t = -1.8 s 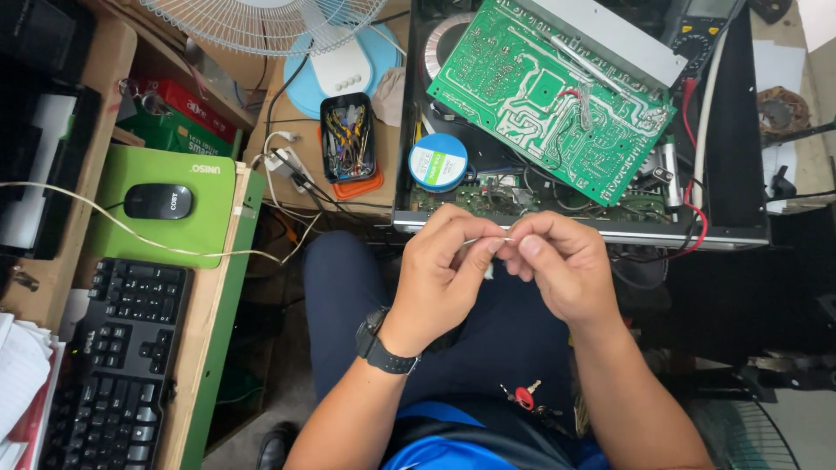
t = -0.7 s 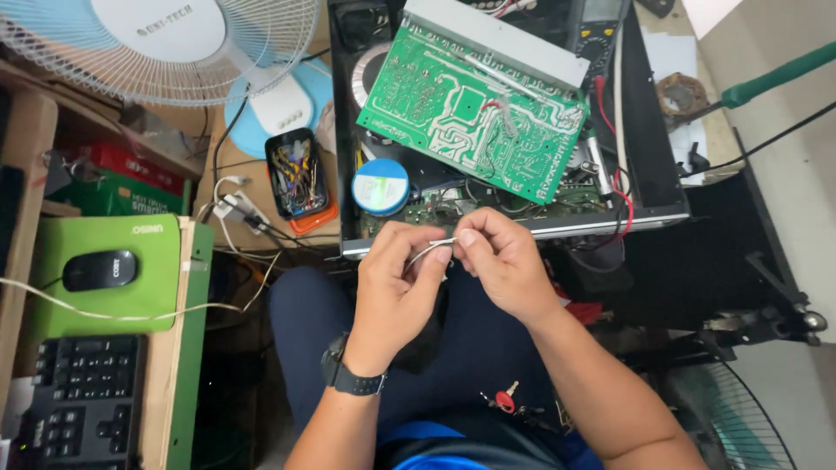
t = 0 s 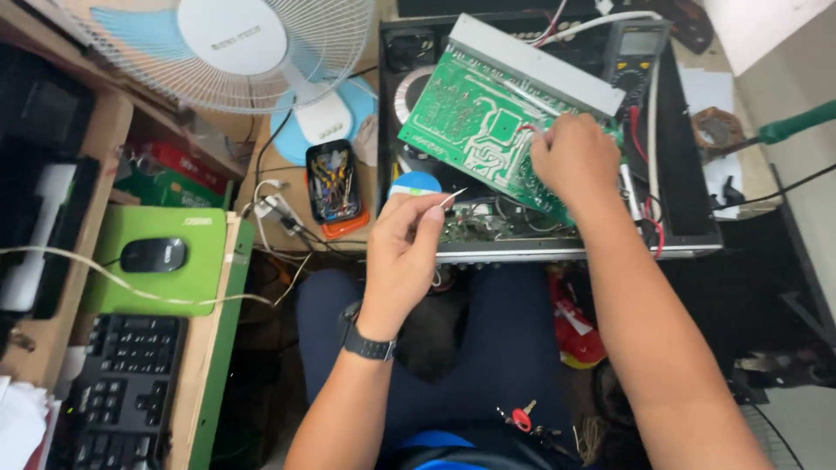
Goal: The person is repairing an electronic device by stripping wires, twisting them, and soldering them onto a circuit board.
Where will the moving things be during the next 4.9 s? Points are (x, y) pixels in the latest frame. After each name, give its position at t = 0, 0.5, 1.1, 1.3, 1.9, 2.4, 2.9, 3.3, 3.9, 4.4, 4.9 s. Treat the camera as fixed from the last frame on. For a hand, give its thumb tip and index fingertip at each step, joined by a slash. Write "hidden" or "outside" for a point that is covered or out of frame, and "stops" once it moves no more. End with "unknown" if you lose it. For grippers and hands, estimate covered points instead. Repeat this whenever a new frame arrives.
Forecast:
white wire with plastic connector: (441, 209) (445, 194) (440, 241) (471, 198) (449, 291) (463, 293) (453, 289) (451, 293) (449, 289) (457, 290) (460, 292)
green-handled soldering iron: (784, 129) (784, 129) (784, 129) (784, 129) (784, 129) (784, 129) (784, 129) (784, 129) (784, 129) (784, 129) outside
left hand: (436, 208)/(451, 197) (438, 205)/(452, 201) (443, 202)/(460, 221) (458, 200)/(472, 222) (465, 187)/(468, 194) (450, 176)/(454, 185) (450, 176)/(456, 187) (453, 184)/(461, 199) (451, 181)/(459, 189) (452, 185)/(458, 195) (450, 182)/(456, 188)
right hand: (536, 139)/(554, 148) (526, 205)/(530, 213) (503, 215)/(493, 208) (488, 192)/(483, 175) (484, 181)/(475, 180) (510, 177)/(495, 169) (489, 189)/(488, 181) (495, 180)/(488, 181) (538, 195)/(532, 191) (584, 223)/(580, 219) (762, 123)/(823, 110)

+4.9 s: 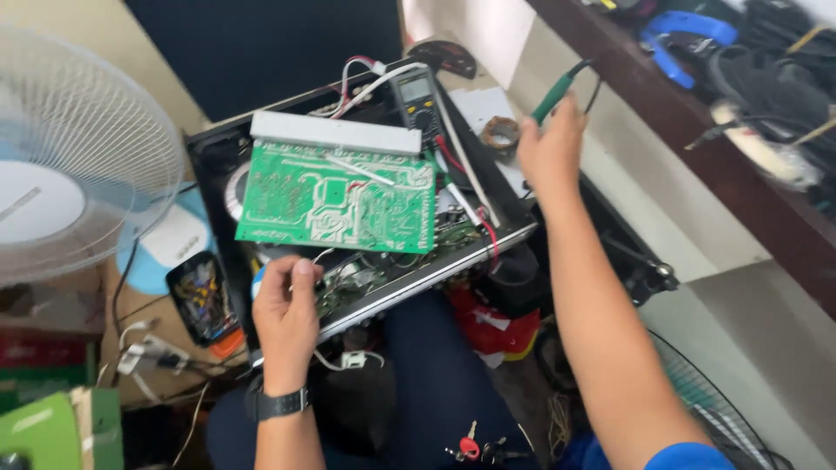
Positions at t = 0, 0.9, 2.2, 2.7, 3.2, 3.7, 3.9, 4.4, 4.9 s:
white wire with plastic connector: (353, 359) (333, 358) (338, 357) stops
green-handled soldering iron: (551, 99) (459, 217) (422, 209) stops
left hand: (299, 263)/(309, 265) (283, 263)/(291, 269) stops
right hand: (527, 120)/(558, 99) (466, 214)/(480, 208) (429, 195)/(441, 197) stops

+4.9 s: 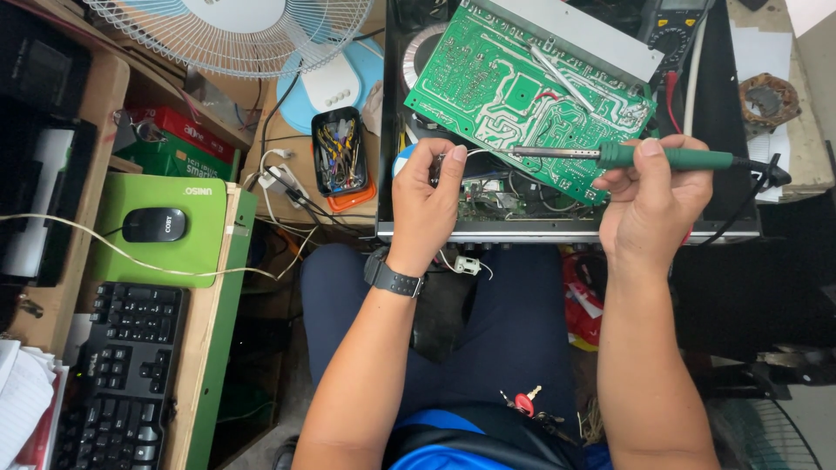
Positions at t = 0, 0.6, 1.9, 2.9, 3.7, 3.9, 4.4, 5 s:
white wire with plastic connector: (466, 265) (465, 264) (453, 158) (455, 252) (464, 252) (461, 248) (461, 243) (501, 264)
green-handled soldering iron: (626, 157) (643, 154) (748, 156) outside outside outside stops
left hand: (459, 151)/(459, 162) (455, 150)/(456, 161) (431, 148)/(422, 166) (438, 161)/(436, 177) (440, 164)/(436, 173) (445, 162)/(440, 174) (456, 177)/(464, 186) (437, 167)/(442, 180)
right hand: (647, 142)/(657, 149) (673, 144)/(679, 145) (787, 153)/(808, 154) outside (821, 109)/outside (782, 136)/outside (492, 211)/(488, 190) (553, 194)/(547, 189)

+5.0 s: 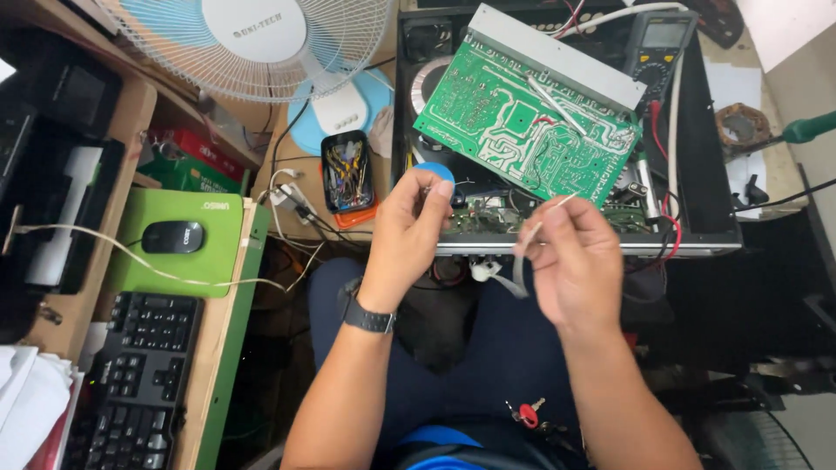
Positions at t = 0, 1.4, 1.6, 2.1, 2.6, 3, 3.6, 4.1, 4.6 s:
white wire with plastic connector: (503, 275) (517, 266) (507, 268) (503, 267) (490, 268) (480, 283) (474, 294) (477, 294) (487, 289)
small metal clipper: hidden hidden hidden hidden hidden hidden hidden (624, 190) (679, 200)
left hand: (444, 185)/(448, 197) (522, 196)/(481, 218) (523, 198)/(485, 220) (520, 198)/(484, 211) (505, 185)/(488, 174) (525, 201)/(531, 180) (524, 178)/(535, 161) (519, 185)/(531, 163) (514, 196)/(521, 181)
right hand: (551, 210)/(545, 206) (604, 197)/(614, 185) (589, 197)/(603, 185) (587, 193)/(589, 199) (687, 178)/(674, 169) (636, 208)/(629, 204) (614, 210)/(618, 205) (636, 209)/(633, 212) (707, 223)/(712, 223)

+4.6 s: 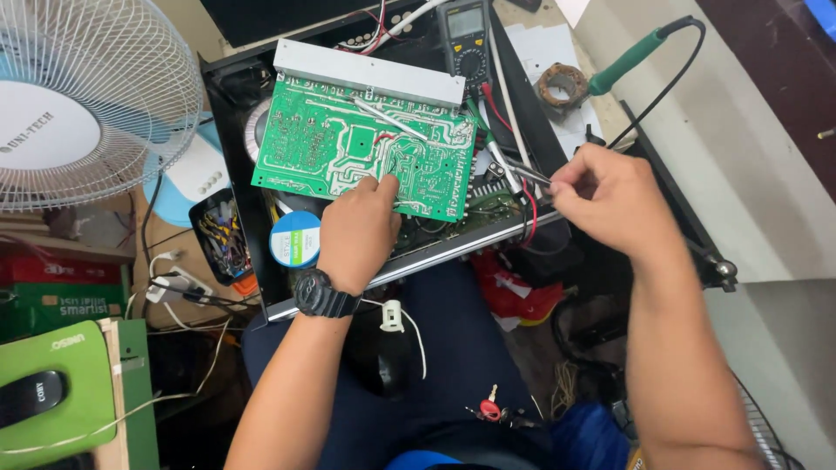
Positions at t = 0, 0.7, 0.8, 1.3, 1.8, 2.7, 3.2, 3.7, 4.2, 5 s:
white wire with plastic connector: (392, 316) (375, 311) (375, 311) (362, 274) (369, 274) (384, 267) (382, 268) (386, 267) (403, 264) (426, 259)
small metal clipper: (529, 175) (429, 225) (423, 231) (393, 269) (399, 268) (401, 271) (404, 270) (405, 267) (421, 267) (444, 265)
left hand: (387, 215)/(387, 199) (346, 240)/(364, 243) (353, 249)/(364, 240) (353, 277)/(366, 272) (360, 277)/(375, 266) (370, 273)/(384, 261) (367, 276)/(381, 264) (374, 275)/(387, 262) (391, 274)/(403, 262) (422, 271)/(431, 259)
right hand: (557, 189)/(562, 188) (444, 231)/(419, 215) (432, 237)/(411, 214) (398, 274)/(394, 262) (402, 272)/(398, 262) (400, 260)/(395, 260) (400, 269)/(397, 264) (402, 267)/(398, 264) (416, 255)/(414, 255) (431, 252)/(431, 252)

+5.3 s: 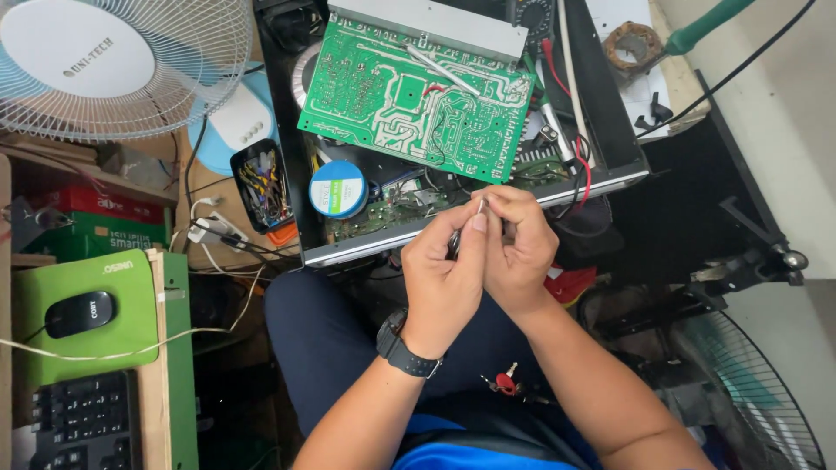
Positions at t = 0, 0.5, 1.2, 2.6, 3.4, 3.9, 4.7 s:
white wire with plastic connector: (481, 206) (487, 202) (443, 272) (423, 295) (383, 238) (306, 171) (284, 118)
green circuit board with heatsink: (418, 84) (418, 84) (418, 84) (418, 84) (418, 84) (418, 84) (402, 77)
small metal clipper: (498, 218) (502, 214) (512, 208) hidden hidden (550, 127) hidden
left hand: (477, 216)/(486, 204) (483, 214)/(492, 200) (434, 203)/(456, 183) (229, 180)/(234, 189) (166, 155)/(164, 162) (291, 156)/(307, 158) (327, 138)/(333, 139)
right hand: (485, 200)/(484, 201) (492, 193)/(491, 199) (492, 197)/(501, 181) (392, 293)/(405, 273) (372, 271)/(370, 219) (549, 145)/(547, 119) (412, 112)/(416, 93)

